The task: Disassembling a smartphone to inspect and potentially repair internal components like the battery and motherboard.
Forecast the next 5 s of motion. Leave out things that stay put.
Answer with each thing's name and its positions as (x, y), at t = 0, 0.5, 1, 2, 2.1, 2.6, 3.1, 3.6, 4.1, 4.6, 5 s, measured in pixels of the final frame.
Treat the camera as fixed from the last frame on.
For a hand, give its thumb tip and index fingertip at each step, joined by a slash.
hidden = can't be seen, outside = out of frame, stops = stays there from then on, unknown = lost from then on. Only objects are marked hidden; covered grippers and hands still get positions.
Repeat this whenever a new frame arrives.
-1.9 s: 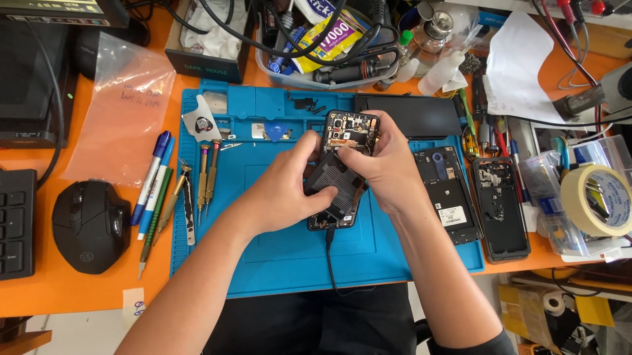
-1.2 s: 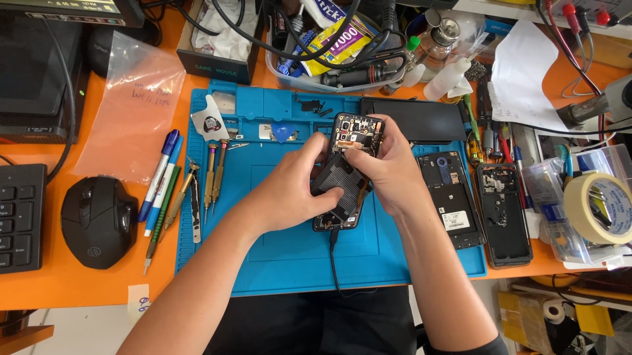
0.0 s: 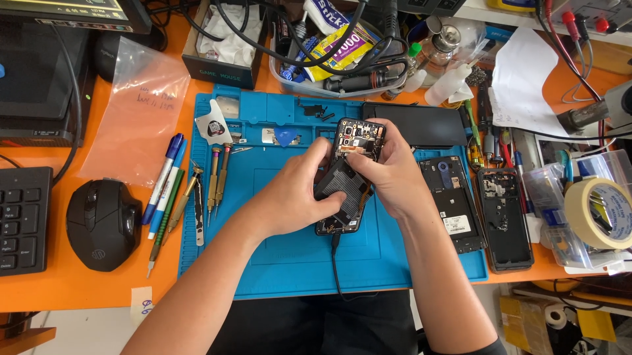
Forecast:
opened smartphone with exposed motherboard: (351, 177) (350, 176) (350, 176) (346, 159) (346, 159) (371, 150) (363, 160) (395, 144) (377, 204) (327, 202) (344, 193)
loose black phone battery: (343, 189) (342, 189) (341, 189) (337, 174) (337, 173) (356, 162) (354, 168) (374, 154) (363, 209) (324, 213) (345, 233)
black charging cable: (336, 271) (336, 271) (336, 271) (336, 271) (336, 271) (336, 271) (349, 280) (354, 308) hidden hidden hidden
left hand: (349, 199)/(341, 171) (349, 198)/(340, 171) (352, 197)/(343, 170) (344, 179)/(335, 147) (343, 178)/(337, 146) (358, 201)/(320, 180) (354, 233)/(354, 235) (302, 315)/(295, 304) (332, 244)/(317, 206) (319, 231)/(313, 220) (329, 236)/(329, 223)
right hand: (346, 156)/(357, 125) (348, 157)/(359, 127) (347, 158)/(359, 128) (342, 179)/(348, 144) (340, 179)/(344, 147) (366, 162)/(368, 140) (362, 168)/(364, 148) (384, 159)/(400, 134) (371, 213)/(394, 185) (339, 239)/(364, 203) (317, 246)/(329, 199)

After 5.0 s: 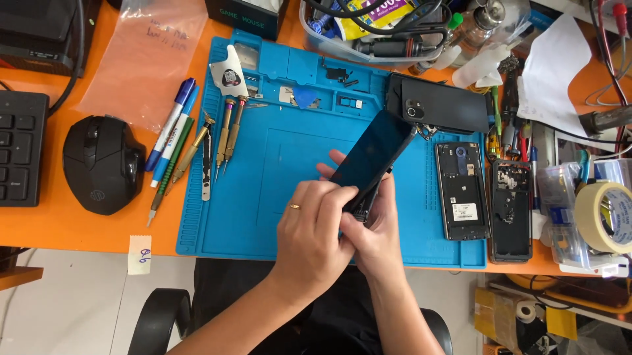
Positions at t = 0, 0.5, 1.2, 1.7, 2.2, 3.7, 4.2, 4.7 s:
opened smartphone with exposed motherboard: (372, 161) (366, 159) (371, 166) (359, 160) (351, 164) (343, 177) (339, 179) (337, 201)
loose black phone battery: (367, 202) (374, 182) (415, 178) (366, 190) (358, 192) (354, 198) (360, 197) (416, 140)
left hand: (351, 203)/(351, 190) (330, 216)/(333, 193) (302, 179)/(309, 176) (301, 181)/(307, 178) (330, 164)/(328, 158) (315, 182)/(313, 181) (312, 207)/(343, 140) (301, 229)/(337, 157)
right hand: (339, 212)/(352, 166) (348, 209)/(377, 183) (426, 184)/(349, 160) (346, 202)/(366, 186) (351, 200)/(355, 191) (359, 223)/(353, 194) (359, 207)/(353, 195) (420, 139)/(412, 128)

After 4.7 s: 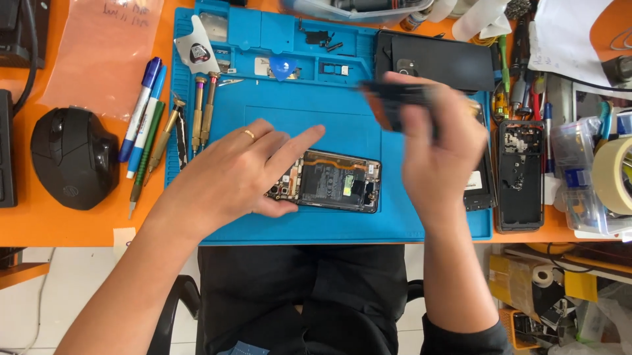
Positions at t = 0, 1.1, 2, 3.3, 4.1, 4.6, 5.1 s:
opened smartphone with exposed motherboard: (322, 179) (313, 183) (308, 184) (357, 130) (356, 129) (353, 132) (336, 150)
loose black phone battery: (397, 105) (359, 110) (333, 78) (336, 72) stops
left hand: (289, 211)/(317, 131) (273, 207)/(303, 137) (271, 205)/(299, 137) (317, 174)/(321, 130) (329, 182)/(322, 132) (321, 183)/(316, 129) (168, 157)/(158, 136)
right hand: (404, 104)/(395, 92) (339, 130)/(359, 84) (311, 90)/(344, 73) (349, 143)/(377, 108) (349, 141)/(380, 110) (344, 147)/(375, 112) (329, 155)/(350, 114)

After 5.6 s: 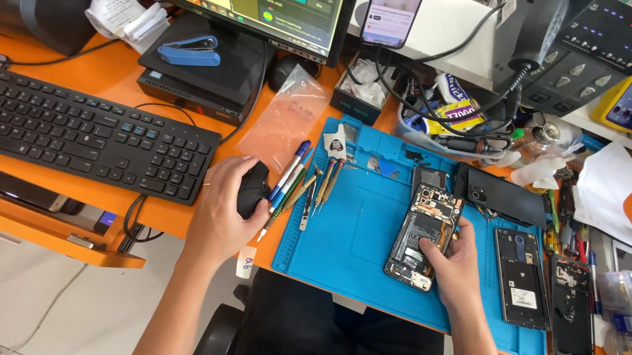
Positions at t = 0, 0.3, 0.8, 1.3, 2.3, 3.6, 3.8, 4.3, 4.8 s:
left hand: (265, 200)/(255, 161) (266, 202)/(253, 162) (268, 205)/(256, 162) (265, 201)/(253, 161) (264, 199)/(256, 165) (266, 200)/(259, 166) (266, 199)/(257, 164) (265, 197)/(257, 164) (347, 228)/(357, 221)

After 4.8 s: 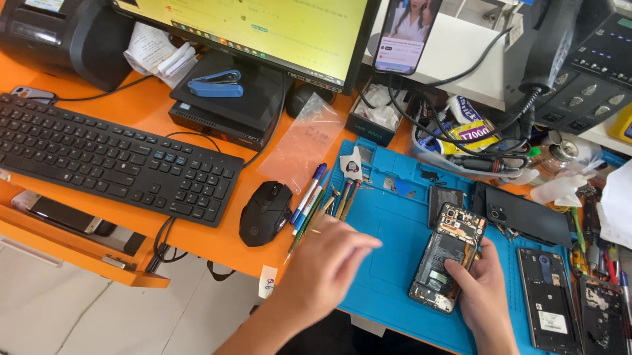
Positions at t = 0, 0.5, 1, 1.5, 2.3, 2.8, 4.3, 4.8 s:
opened smartphone with exposed motherboard: (447, 257) (454, 254) (446, 249) (428, 212) (443, 211) (452, 205) (456, 205) (443, 209)
left hand: (366, 250)/(375, 242) (438, 267)/(437, 234) (424, 264)/(428, 233) (410, 243)/(404, 206) (417, 268)/(430, 262) (419, 273)/(432, 270) (426, 265)/(430, 264) (425, 263)/(429, 263)
right hand: (449, 256)/(463, 236) (455, 258)/(469, 233) (450, 259)/(463, 223) (424, 221)/(428, 187) (455, 210)/(448, 180) (467, 206)/(459, 178) (461, 209)/(458, 184) (446, 235)/(445, 184)

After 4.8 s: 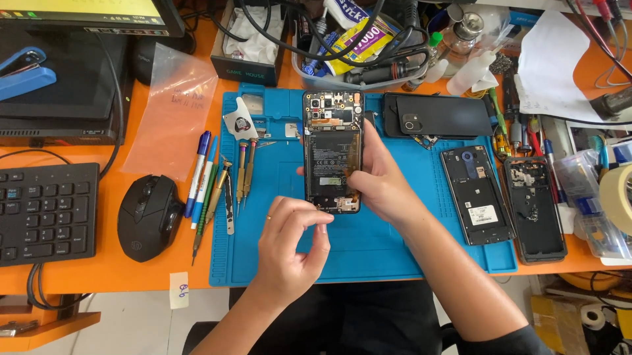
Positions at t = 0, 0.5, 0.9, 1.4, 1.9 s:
opened smartphone with exposed motherboard: (333, 152) (330, 153) (341, 151) (342, 149) (348, 144)
left hand: (324, 222)/(329, 220) (302, 181)/(294, 158) (323, 165)/(309, 126) (351, 169)/(319, 121) (339, 138)/(331, 121)
right hand: (343, 181)/(329, 120) (350, 183)/(343, 112) (351, 184)/(348, 106) (352, 177)/(343, 113) (347, 165)/(350, 109)

